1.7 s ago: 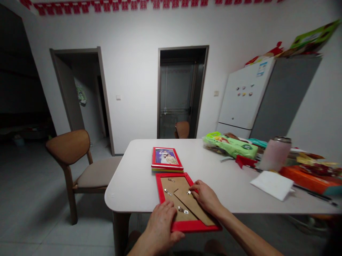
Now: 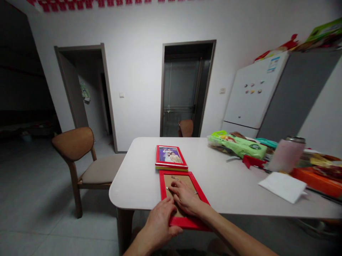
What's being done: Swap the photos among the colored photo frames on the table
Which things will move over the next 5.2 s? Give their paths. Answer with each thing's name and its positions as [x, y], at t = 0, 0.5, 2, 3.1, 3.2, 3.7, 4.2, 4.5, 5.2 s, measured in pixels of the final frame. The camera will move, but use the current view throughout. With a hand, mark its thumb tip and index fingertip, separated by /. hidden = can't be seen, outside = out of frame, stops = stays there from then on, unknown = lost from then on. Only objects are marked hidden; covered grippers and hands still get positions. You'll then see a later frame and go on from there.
red photo frame: [183, 197] [183, 199] [222, 182] [226, 182] stops
red photo frame: [171, 156] [171, 156] [171, 156] [171, 156] [171, 153] [176, 172] [187, 195] [182, 201] [179, 200]
brown backing board: hidden hidden hidden hidden hidden hidden [187, 194] [182, 199] [178, 199]
purple wedding photo with cream insert sheet: [170, 155] [170, 155] [170, 155] [170, 155] [171, 152] [177, 169] hidden hidden hidden
left hand: [182, 234]/[179, 212] [182, 240]/[178, 215] [225, 191]/[206, 170] [185, 178]/[181, 175] [179, 174]/[176, 173] [170, 172]/[170, 169] [194, 226]/[199, 208] [196, 228]/[199, 218] [164, 204]/[160, 187]
right hand: [174, 194]/[168, 192] [175, 181]/[173, 182] [228, 190]/[218, 184] [179, 164]/[179, 155] [176, 164]/[175, 158] [177, 180]/[176, 170] [201, 186]/[192, 185] [195, 195]/[190, 189] [191, 193]/[187, 190]

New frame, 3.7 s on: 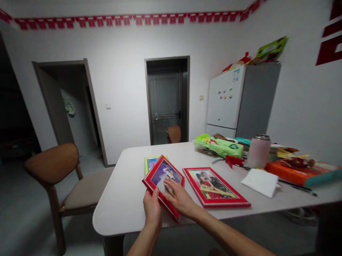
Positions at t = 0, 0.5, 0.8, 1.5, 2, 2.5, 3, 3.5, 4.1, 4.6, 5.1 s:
red photo frame: [165, 185] [175, 209] [173, 216] [170, 216] [167, 214] [168, 216] [168, 216] [168, 217] [172, 223] [170, 217] [171, 216]
brown backing board: hidden [173, 210] [172, 215] [168, 216] [164, 212] [164, 213] [163, 216] [164, 217] [162, 212] [127, 213] [127, 214]
purple wedding photo with cream insert sheet: [166, 181] hidden hidden hidden hidden hidden hidden hidden hidden [170, 214] [170, 214]
left hand: [158, 186]/[158, 182] [185, 246]/[188, 223] [188, 247]/[190, 233] [154, 224]/[149, 204] [153, 222]/[148, 203] [152, 223]/[147, 203] [152, 223]/[147, 203] [152, 223]/[147, 203] [152, 213]/[152, 203] [117, 209]/[116, 215] [113, 212]/[112, 204]
right hand: [165, 193]/[164, 183] [187, 198]/[179, 197] [185, 207]/[180, 201] [181, 206]/[177, 203] [174, 230]/[166, 225] [159, 217]/[155, 213] [161, 194]/[162, 196] [165, 206]/[164, 197] [169, 212]/[165, 203] [182, 205]/[182, 196] [187, 206]/[185, 192]

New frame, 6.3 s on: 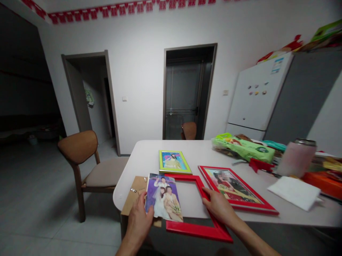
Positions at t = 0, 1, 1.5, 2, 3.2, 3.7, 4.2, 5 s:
brown backing board: [137, 195] [137, 195] [137, 195] [137, 195] [137, 195] [137, 195] [137, 195] [177, 198]
purple wedding photo with cream insert sheet: [164, 197] [164, 197] [162, 185] [192, 194] [190, 197] [188, 199] [186, 201] [195, 189]
left hand: [149, 206]/[148, 192] [161, 222]/[164, 203] [159, 208]/[166, 189] [174, 197]/[169, 184] [183, 226]/[178, 202] [189, 241]/[186, 213] [177, 242]/[180, 213] [175, 219]/[175, 202]
right hand: [206, 197]/[202, 187] [179, 203]/[180, 192] [171, 185]/[168, 186] [198, 186]/[194, 178] [198, 187]/[194, 189] [194, 188]/[199, 192] [189, 192]/[191, 192] [198, 216]/[189, 199]

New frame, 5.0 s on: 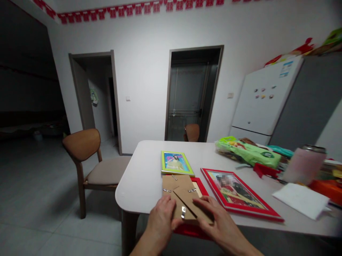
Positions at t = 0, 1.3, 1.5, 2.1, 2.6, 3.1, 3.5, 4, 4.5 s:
red photo frame: [191, 206] [189, 200] [189, 200] [189, 200] [186, 202] [185, 202] [187, 205] [188, 208] [197, 181]
brown backing board: [182, 198] [192, 198] [191, 198] [192, 198] [186, 198] [183, 198] [183, 203] [184, 205] hidden
left hand: [177, 219]/[177, 202] [191, 232]/[185, 209] [192, 232]/[186, 209] [192, 233]/[185, 209] [190, 236]/[186, 211] [189, 238]/[185, 216] [188, 243]/[183, 212] [191, 253]/[186, 219] [205, 203]/[203, 193]
right hand: [200, 217]/[191, 200] [197, 198]/[196, 197] [198, 200]/[197, 198] [195, 226]/[188, 217] [179, 199]/[171, 195] [172, 192]/[172, 197] [178, 184]/[177, 185] [180, 179]/[180, 181] [207, 201]/[196, 200]

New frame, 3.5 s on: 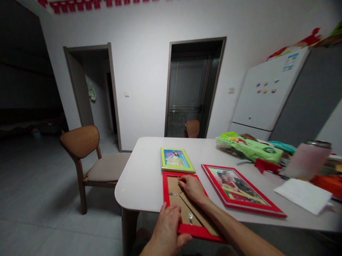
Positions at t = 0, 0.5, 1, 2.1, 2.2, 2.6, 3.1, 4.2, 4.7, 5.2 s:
red photo frame: [189, 203] [189, 206] [199, 179] [241, 185] stops
lime green photo frame: [177, 160] [177, 160] [177, 160] [178, 158] [178, 157] [181, 173] [200, 198] [189, 204] stops
brown backing board: hidden hidden hidden hidden hidden hidden [199, 196] [188, 202] [186, 203] [184, 202]
blue portrait photo with cream insert sheet: [177, 159] [177, 159] [177, 159] [178, 157] [178, 157] [181, 172] hidden hidden hidden hidden
left hand: [190, 242]/[184, 210] [193, 251]/[187, 216] [210, 202]/[206, 192] unknown
right hand: [179, 181]/[178, 182] [181, 176]/[181, 178] [210, 198]/[198, 198] [195, 172]/[193, 164] [183, 173]/[179, 164] [182, 191]/[179, 185] [213, 193]/[203, 186] [201, 197]/[195, 196] [191, 193]/[187, 190] [174, 189]/[174, 194]

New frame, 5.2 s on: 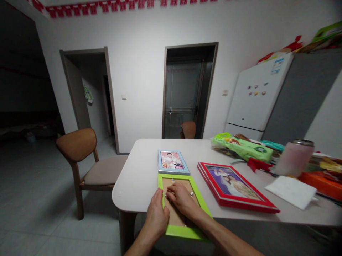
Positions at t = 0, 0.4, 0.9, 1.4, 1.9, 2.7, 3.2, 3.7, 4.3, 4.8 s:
lime green photo frame: [182, 203] [183, 203] [182, 203] [183, 203] [187, 206] [187, 206] [187, 203] [187, 198] [187, 197] [187, 201]
brown backing board: [180, 202] [180, 202] [181, 201] [180, 201] [168, 187] [148, 191] [139, 193] [134, 192] stops
blue portrait photo with cream insert sheet: hidden hidden hidden hidden [179, 220] [181, 198] [185, 201] [185, 196] [158, 190] [159, 197]
left hand: [164, 209]/[162, 189] [164, 209]/[163, 189] [164, 208]/[162, 189] [164, 204]/[160, 188] [161, 187]/[163, 187] unknown
right hand: [170, 190]/[170, 195] [174, 182]/[171, 182] [189, 224]/[182, 219] [189, 206]/[182, 197] [175, 196]/[170, 188] [183, 206]/[179, 207] [197, 199]/[196, 192] [204, 191]/[201, 178] [203, 191]/[202, 180] [201, 197]/[199, 191]

